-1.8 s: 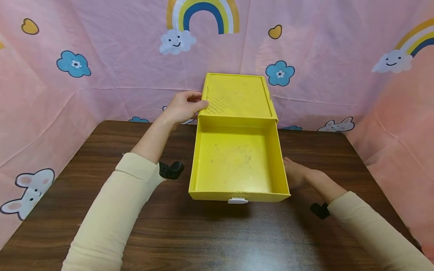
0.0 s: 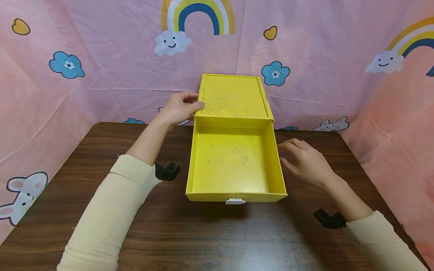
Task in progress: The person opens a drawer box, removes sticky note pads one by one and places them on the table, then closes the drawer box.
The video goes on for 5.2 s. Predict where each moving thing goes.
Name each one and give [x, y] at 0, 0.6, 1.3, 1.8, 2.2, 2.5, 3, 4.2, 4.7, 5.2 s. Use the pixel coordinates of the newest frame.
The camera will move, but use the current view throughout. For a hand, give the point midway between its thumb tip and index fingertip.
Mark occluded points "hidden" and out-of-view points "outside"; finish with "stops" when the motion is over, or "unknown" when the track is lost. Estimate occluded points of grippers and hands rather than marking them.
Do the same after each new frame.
right hand: [273, 154] [275, 150] [276, 150] [270, 157] [262, 167] [251, 180] [236, 201] [231, 200] [230, 199] [230, 188]

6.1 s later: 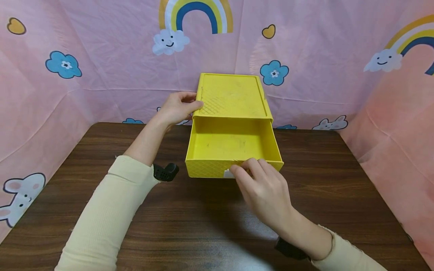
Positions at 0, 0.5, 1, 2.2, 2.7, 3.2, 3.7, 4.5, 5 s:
yellow plastic drawer with white handle: [233, 149] [233, 143] [232, 138] [231, 130] stops
right hand: [228, 169] [228, 158] [227, 148] [226, 131] [227, 127] [227, 125] [227, 125] [226, 130] [231, 135]

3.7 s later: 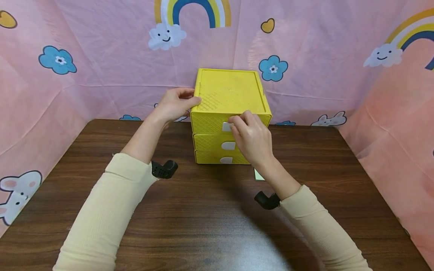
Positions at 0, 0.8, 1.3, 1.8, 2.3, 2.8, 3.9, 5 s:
right hand: [225, 122] [224, 127] [230, 132] [228, 140] [226, 146] [224, 146] [224, 146] [224, 153]

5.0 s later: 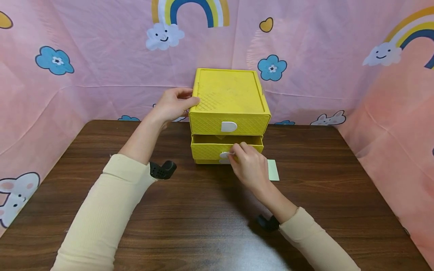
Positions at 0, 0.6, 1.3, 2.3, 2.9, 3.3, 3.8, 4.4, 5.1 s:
yellow plastic drawer with white handle: [227, 149] [227, 151] [227, 154] [227, 157] [227, 160] [227, 162] [227, 165] [227, 168] [227, 171]
right hand: [224, 153] [224, 158] [225, 165] [226, 173] [225, 178] [225, 183] [226, 187] [227, 195] [227, 204]

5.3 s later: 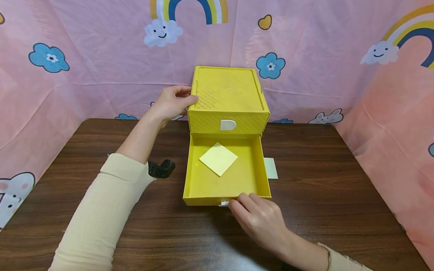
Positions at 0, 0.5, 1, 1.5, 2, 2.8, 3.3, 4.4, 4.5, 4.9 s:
right hand: [228, 204] [228, 206] [229, 208] [228, 210] [228, 209] [225, 210] [225, 203] [216, 183] [215, 180] [211, 172]

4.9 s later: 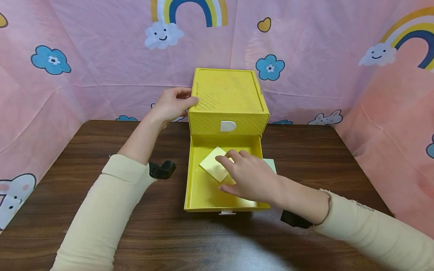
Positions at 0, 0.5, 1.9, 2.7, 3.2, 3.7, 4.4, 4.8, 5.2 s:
yellow sticky note pad: [218, 164] [218, 164] [217, 164] [217, 164] [218, 164] [219, 161] [225, 158] [229, 157] [236, 156]
right hand: [211, 173] [209, 166] [206, 167] [205, 167] [208, 167] [213, 162] [221, 158] [225, 157] [234, 155]

